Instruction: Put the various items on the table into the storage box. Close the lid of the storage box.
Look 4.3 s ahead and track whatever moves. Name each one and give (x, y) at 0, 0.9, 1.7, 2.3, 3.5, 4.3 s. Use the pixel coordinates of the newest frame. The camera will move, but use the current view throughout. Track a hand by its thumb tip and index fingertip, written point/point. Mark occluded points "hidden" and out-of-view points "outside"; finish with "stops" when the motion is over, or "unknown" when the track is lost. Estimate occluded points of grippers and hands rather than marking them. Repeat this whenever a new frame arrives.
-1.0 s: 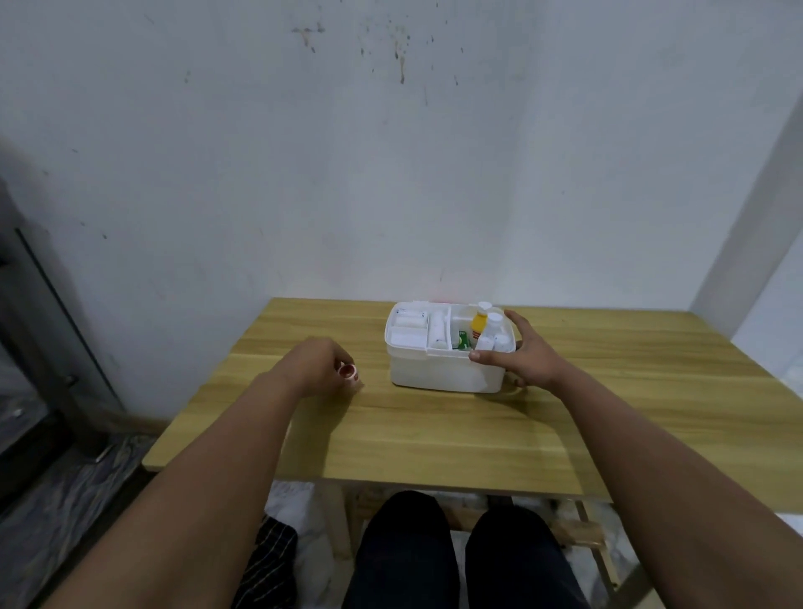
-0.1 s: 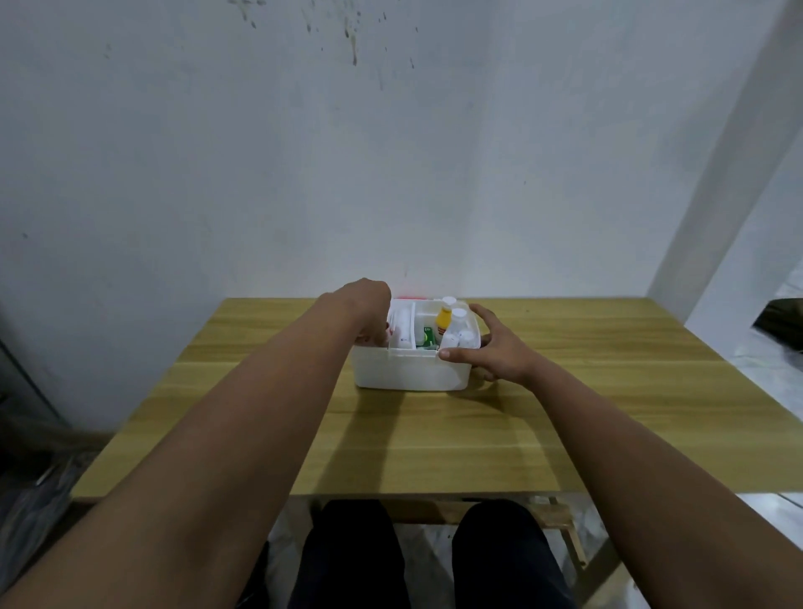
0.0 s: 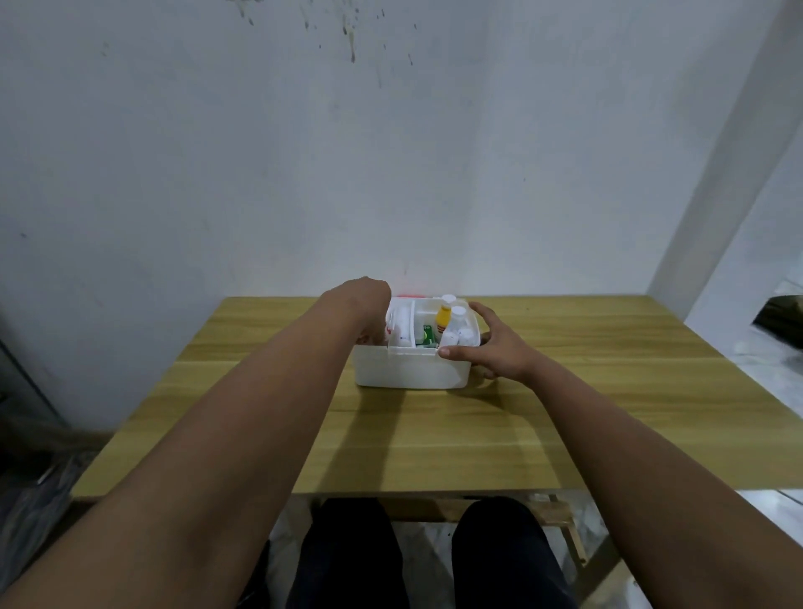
white first aid storage box: (415, 350) (415, 350) (415, 350) (415, 350) (411, 350) (419, 331)
clear box lid with red handle: (412, 298) (412, 298) (409, 292) (412, 254) (410, 322) (417, 300)
left hand: (381, 342)/(370, 331) (372, 335)/(370, 344) (367, 264)/(362, 298) (362, 222)/(355, 247) (378, 331)/(360, 303) (376, 304)/(371, 284)
right hand: (445, 357)/(469, 303) (444, 356)/(471, 302) (447, 276)/(456, 303) (471, 229)/(464, 268) (426, 316)/(463, 310) (445, 298)/(464, 287)

